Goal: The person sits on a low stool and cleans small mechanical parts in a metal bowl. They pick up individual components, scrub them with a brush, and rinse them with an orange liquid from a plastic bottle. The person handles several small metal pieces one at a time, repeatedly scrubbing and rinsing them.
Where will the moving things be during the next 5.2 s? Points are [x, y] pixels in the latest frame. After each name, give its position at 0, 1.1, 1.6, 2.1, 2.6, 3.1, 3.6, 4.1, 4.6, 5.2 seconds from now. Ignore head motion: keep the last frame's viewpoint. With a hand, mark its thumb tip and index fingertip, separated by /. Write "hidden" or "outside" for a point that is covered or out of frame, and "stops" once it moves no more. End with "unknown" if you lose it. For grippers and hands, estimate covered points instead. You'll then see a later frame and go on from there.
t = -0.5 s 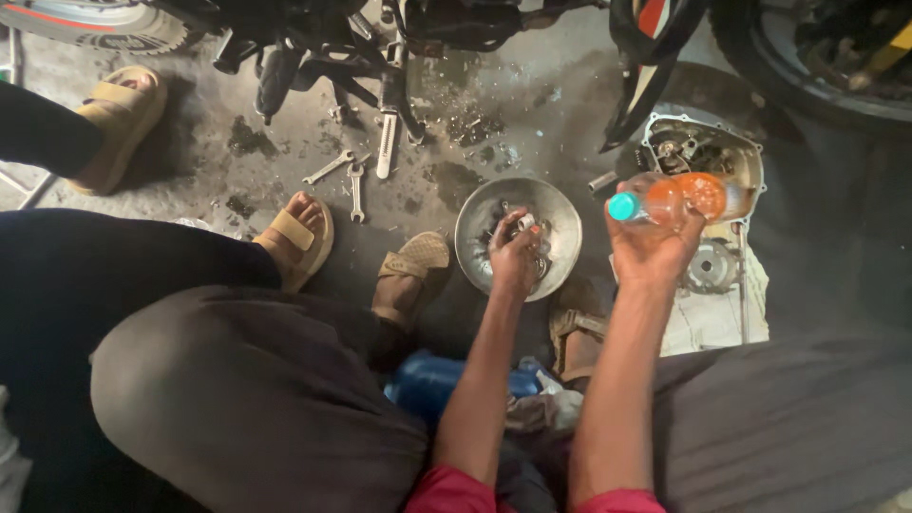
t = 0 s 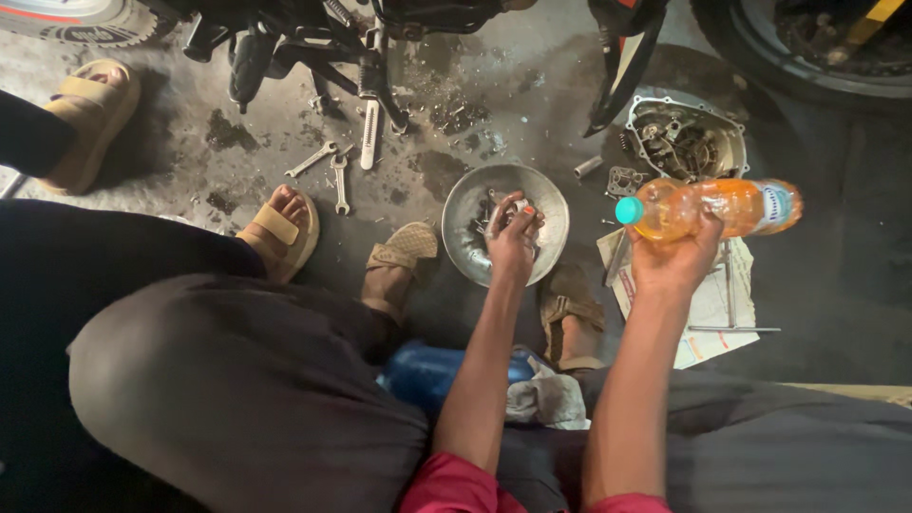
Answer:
plastic bottle of orange liquid: [710, 208] [717, 214] [709, 184] [675, 171] [681, 171] [684, 171] [688, 173] [690, 173] stops
right hand: [709, 211]/[693, 189] [684, 211]/[684, 196] [617, 208]/[672, 183] [591, 208]/[638, 173] [597, 211]/[649, 173] [599, 212]/[651, 173] [601, 214]/[655, 176] [606, 214]/[659, 178] [606, 218]/[658, 177] [610, 218]/[668, 179]

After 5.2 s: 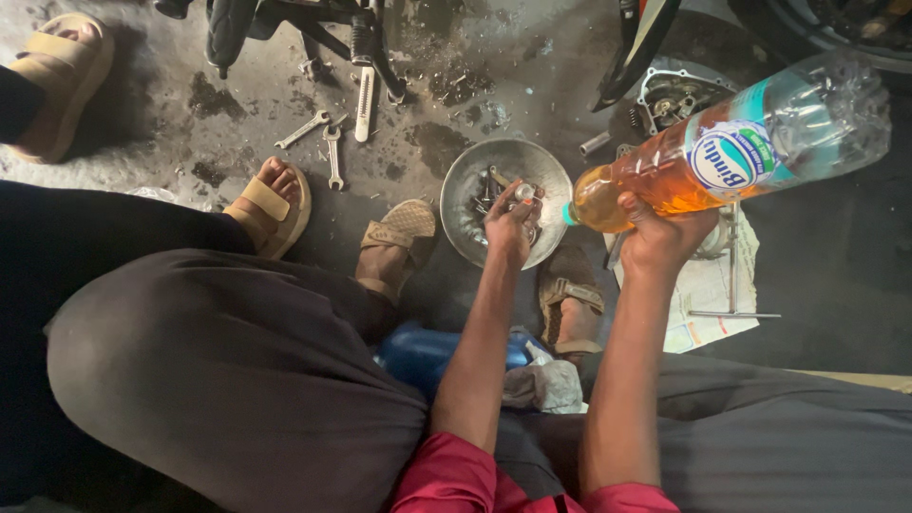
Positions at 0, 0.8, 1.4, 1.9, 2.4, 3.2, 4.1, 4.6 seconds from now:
plastic bottle of orange liquid: [715, 152] [716, 150] [747, 150] [759, 149] [744, 146] [721, 144] stops
left hand: [530, 196]/[520, 174] [529, 195]/[519, 174] [527, 199]/[515, 174] [523, 197]/[518, 177] [505, 182]/[519, 176] [515, 182]/[531, 184] [494, 182]/[521, 182] [492, 181]/[518, 184]
right hand: [621, 195]/[683, 153] [620, 195]/[680, 152] [652, 184]/[708, 153] [660, 180]/[706, 154] [649, 181]/[702, 148] [628, 187]/[679, 149] [615, 189]/[662, 146] [614, 185]/[668, 145]

